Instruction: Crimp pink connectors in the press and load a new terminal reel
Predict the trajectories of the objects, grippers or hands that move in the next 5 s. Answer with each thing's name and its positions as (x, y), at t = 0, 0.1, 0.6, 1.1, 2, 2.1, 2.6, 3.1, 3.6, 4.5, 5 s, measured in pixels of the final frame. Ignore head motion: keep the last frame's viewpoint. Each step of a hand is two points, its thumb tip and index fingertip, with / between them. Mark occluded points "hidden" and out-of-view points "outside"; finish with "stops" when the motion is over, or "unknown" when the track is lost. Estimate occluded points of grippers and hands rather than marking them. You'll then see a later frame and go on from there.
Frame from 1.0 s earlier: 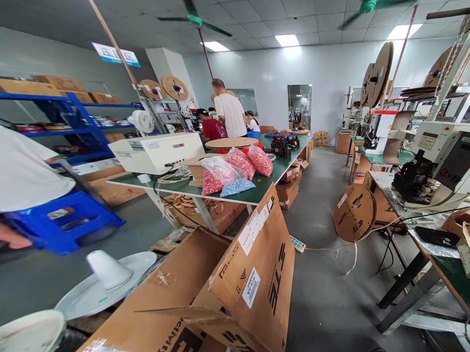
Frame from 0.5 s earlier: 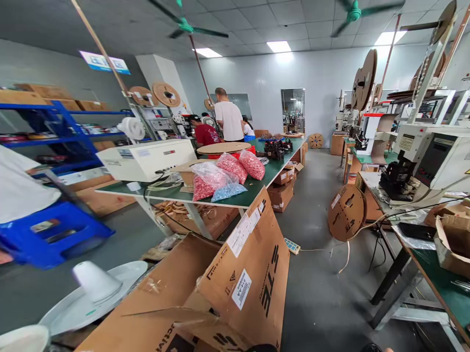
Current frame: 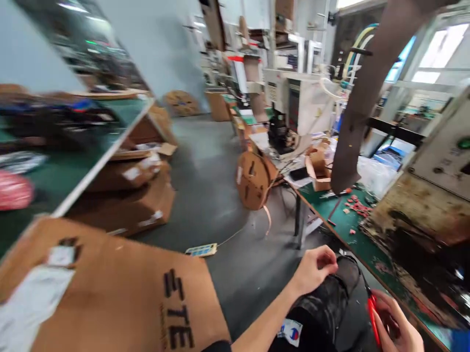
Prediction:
red-handled scissors: hidden (366, 297) (339, 212) (341, 206) stops
small pink connector: hidden hidden hidden hidden hidden hidden (467, 322) (465, 286) (462, 283) stops
left hand: (345, 269)/(336, 268) (339, 263)/(333, 262) (327, 275)/(324, 275) (332, 277)/(330, 277) (340, 277)/(336, 276) (355, 282)/(350, 282) (403, 347)/(403, 349) (370, 310)/(368, 310) (370, 310)/(368, 311) (368, 310)/(367, 310) (366, 308)/(366, 310)

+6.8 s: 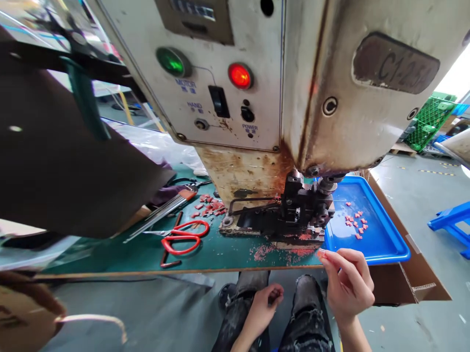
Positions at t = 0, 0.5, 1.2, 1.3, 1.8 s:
small pink connector: (321, 253) (325, 244) (298, 283) (298, 282) (311, 231)
left hand: (281, 300)/(283, 299) (284, 299)/(284, 299) (301, 280)/(297, 286) (303, 280)/(298, 285) (305, 311)/(306, 311)
right hand: (328, 253)/(325, 253) (334, 246)/(332, 245) (300, 287)/(296, 290) (300, 285)/(297, 288) (316, 234)/(313, 239)

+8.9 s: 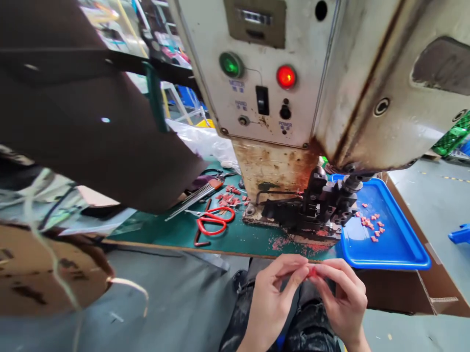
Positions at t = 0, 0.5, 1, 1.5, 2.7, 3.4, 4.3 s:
small pink connector: (311, 271) (327, 224) (328, 223) (329, 222) (328, 223) (335, 243) (360, 231)
left hand: (309, 266)/(307, 267) (304, 293)/(303, 306) (296, 312)/(296, 316) (295, 313)/(296, 317) (296, 314)/(298, 319) (294, 312)/(296, 317) (291, 299)/(291, 307)
right hand: (316, 274)/(311, 273) (330, 225)/(334, 240) (332, 224)/(340, 242) (331, 224)/(336, 239) (330, 223)/(337, 237) (338, 244)/(338, 243) (361, 238)/(366, 232)

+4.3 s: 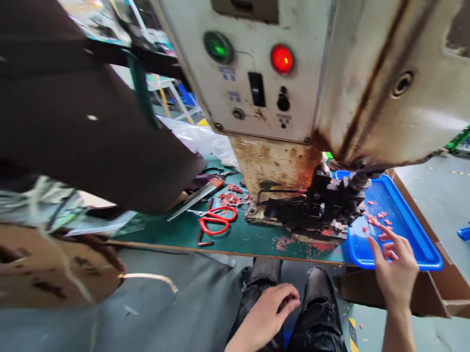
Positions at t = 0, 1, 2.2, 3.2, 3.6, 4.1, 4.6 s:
small pink connector: hidden (261, 241) (340, 224) (334, 224) (334, 223) (330, 227) (338, 226)
left hand: (294, 299)/(295, 307) (255, 238)/(255, 237) (323, 279)/(323, 287) (322, 287)/(323, 301) (322, 294)/(325, 305) (324, 300)/(328, 311) (324, 302)/(328, 312)
right hand: (366, 238)/(371, 231) (307, 285)/(304, 293) (341, 223)/(346, 238) (339, 224)/(349, 239) (337, 226)/(350, 243) (332, 228)/(337, 239) (340, 226)/(346, 236)

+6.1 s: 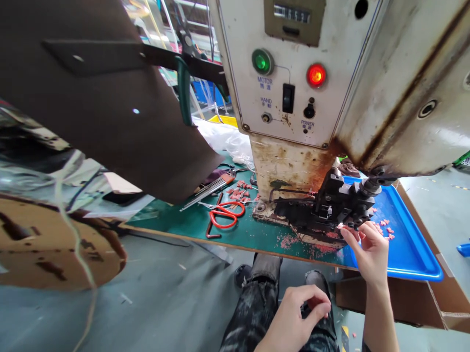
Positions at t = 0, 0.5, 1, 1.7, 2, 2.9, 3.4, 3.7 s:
small pink connector: (340, 226) (342, 226) (354, 230) (339, 227) (350, 230) (346, 228) (340, 223) (340, 223)
right hand: (345, 229)/(356, 245) (347, 227)/(356, 241) (350, 226)/(356, 237) (343, 227)/(355, 244) (351, 227)/(354, 235) (350, 228)/(352, 236) (344, 227)/(352, 244) (343, 226)/(351, 242)

